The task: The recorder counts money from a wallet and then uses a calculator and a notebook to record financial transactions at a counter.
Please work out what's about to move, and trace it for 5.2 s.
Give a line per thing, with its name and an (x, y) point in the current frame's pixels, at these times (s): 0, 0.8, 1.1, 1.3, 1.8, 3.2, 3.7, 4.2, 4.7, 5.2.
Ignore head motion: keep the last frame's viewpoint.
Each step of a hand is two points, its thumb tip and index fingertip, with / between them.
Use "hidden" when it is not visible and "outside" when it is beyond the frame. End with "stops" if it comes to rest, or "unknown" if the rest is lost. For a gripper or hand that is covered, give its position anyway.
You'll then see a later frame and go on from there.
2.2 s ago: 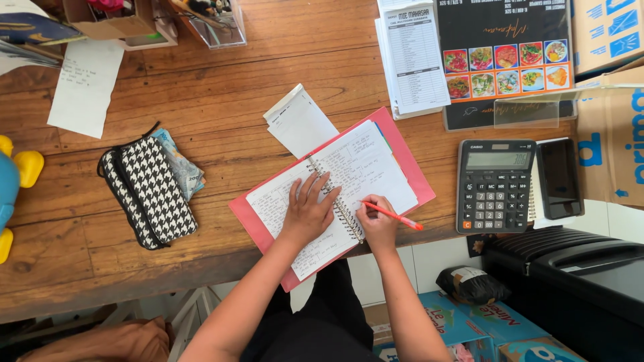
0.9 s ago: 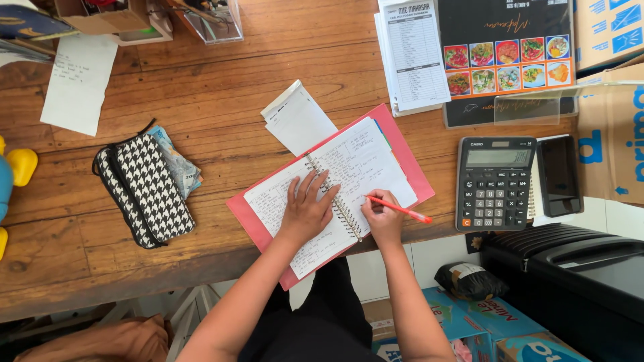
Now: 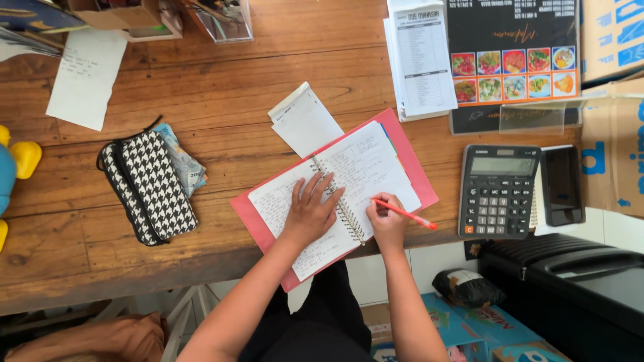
red pen: (404, 213) (404, 214) (404, 214) (406, 213) (407, 212) (450, 221) (423, 192) (392, 226) (390, 220) (386, 221)
pink ring-bound notebook: (338, 200) (337, 198) (338, 198) (337, 198) (337, 197) (334, 214) (332, 210) (335, 209) stops
left hand: (333, 207)/(342, 189) (333, 206)/(342, 189) (333, 206)/(342, 189) (333, 206)/(342, 188) (333, 205)/(341, 188) (271, 225)/(261, 222) (242, 228)/(229, 223) (322, 222)/(338, 208) (325, 217)/(342, 205) (325, 214)/(343, 203)
right hand: (371, 201)/(375, 197) (372, 201)/(376, 197) (373, 201)/(377, 197) (373, 200)/(376, 196) (375, 199)/(378, 195) (421, 201)/(415, 197) (419, 182)/(427, 175) (356, 221)/(357, 216) stops

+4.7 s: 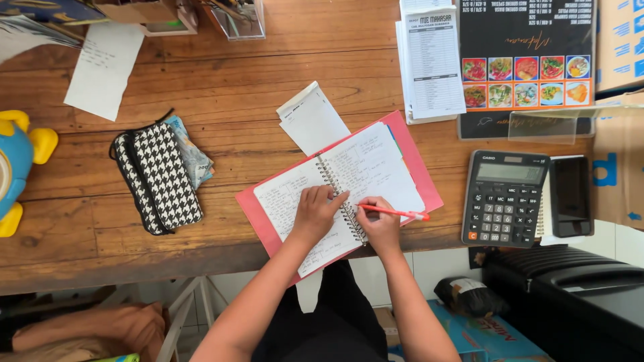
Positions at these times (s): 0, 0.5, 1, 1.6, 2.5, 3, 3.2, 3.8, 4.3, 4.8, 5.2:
red pen: (393, 211) (389, 211) (390, 211) (390, 213) (392, 214) (397, 227) (427, 216) (476, 254) (469, 251) (473, 264) (435, 185)
pink ring-bound notebook: (342, 198) (341, 198) (342, 197) (342, 197) (343, 196) (338, 215) (338, 215) (338, 215) (338, 215) (338, 215) (333, 206)
left hand: (329, 205)/(347, 194) (330, 203)/(348, 192) (329, 202)/(347, 190) (331, 201)/(348, 190) (331, 203)/(348, 191) (338, 202)/(351, 189) (394, 222)/(390, 211) (425, 231)/(416, 228) (420, 229)/(410, 226) (304, 213)/(301, 198) (268, 266)/(264, 288)
right hand: (358, 207)/(361, 203) (357, 207)/(360, 203) (358, 205)/(361, 202) (358, 205)/(362, 201) (359, 207)/(363, 203) (398, 198)/(396, 193) (410, 203)/(429, 193) (447, 248)/(456, 221) (439, 247)/(460, 218) (468, 230)/(459, 226) (429, 182)/(434, 175)

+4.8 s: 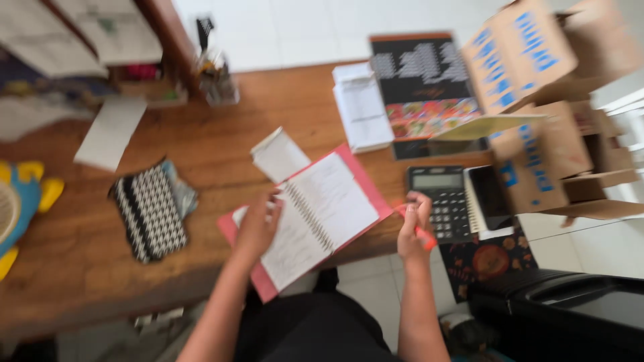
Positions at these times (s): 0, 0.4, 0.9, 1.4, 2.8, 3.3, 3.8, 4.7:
red pen: (417, 227) (386, 185) (394, 181) (316, 140) hidden (236, 166) (254, 170) (254, 170)
bunch of white order slips: (282, 158) (282, 158) (282, 158) (282, 158) (235, 220) (192, 243) (177, 232) (220, 134)
left hand: (281, 208)/(278, 197) (256, 280)/(253, 304) (254, 280)/(262, 275) (249, 270)/(244, 275) (218, 238)/(215, 227) (172, 259)/(173, 249) (150, 244)/(157, 235) (126, 162)/(112, 154)
right hand: (409, 205)/(404, 205) (382, 185)/(385, 180) (381, 191)/(386, 188) (312, 154)/(321, 143) (240, 231)/(239, 224) (251, 171)/(241, 159) (189, 238)/(189, 225) (220, 143)/(226, 139)

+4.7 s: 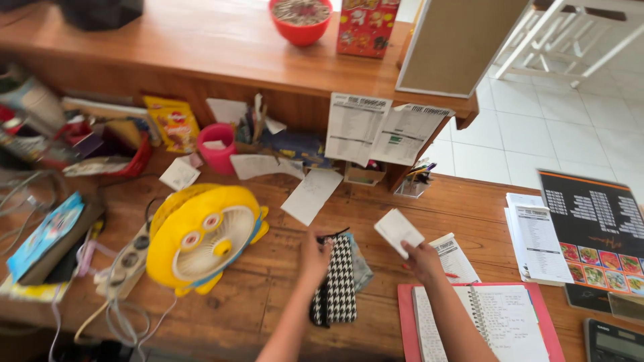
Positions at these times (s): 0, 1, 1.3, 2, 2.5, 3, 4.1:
red pen: (443, 274) (428, 266) (439, 257) outside outside outside outside
bunch of white order slips: (399, 233) (383, 199) stops
handwritten paper note: (312, 195) (320, 200) (336, 216) (464, 309) (487, 318) (501, 320) (492, 328)
black smartphone: outside outside outside outside outside outside (565, 253)
black Casio calculator: (616, 344) (616, 344) (616, 344) (616, 344) (616, 344) (616, 344) outside
left hand: (331, 241)/(322, 230) (308, 200)/(298, 198) (319, 220)/(315, 222) (449, 311)/(444, 311) (482, 329)/(464, 315) (491, 331)/(477, 314) (481, 336)/(470, 326)
right hand: (400, 242)/(400, 238) (440, 272)/(435, 268) (448, 270)/(447, 266) outside outside outside outside

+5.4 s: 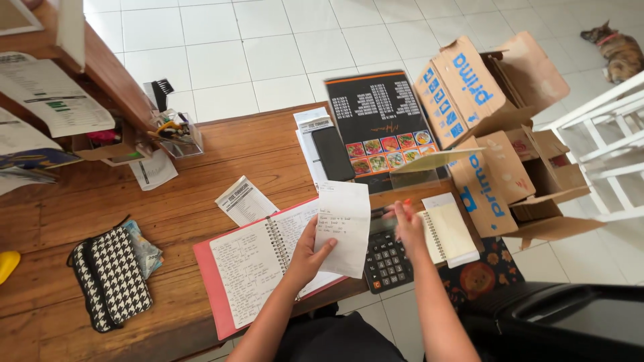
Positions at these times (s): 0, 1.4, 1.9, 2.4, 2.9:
red pen: (401, 207) (468, 302) (470, 313) (459, 357) (429, 350)
handwritten paper note: (342, 228) (385, 273) (431, 328) (409, 350) (400, 339)
left hand: (335, 241)/(327, 213) (379, 277)/(376, 248) (427, 330)/(419, 299) (405, 354)/(395, 323) (395, 344)/(385, 319)
right hand: (396, 204)/(392, 210) (454, 292)/(443, 285) (461, 306)/(450, 307) outside/(460, 360) (431, 348)/(435, 351)

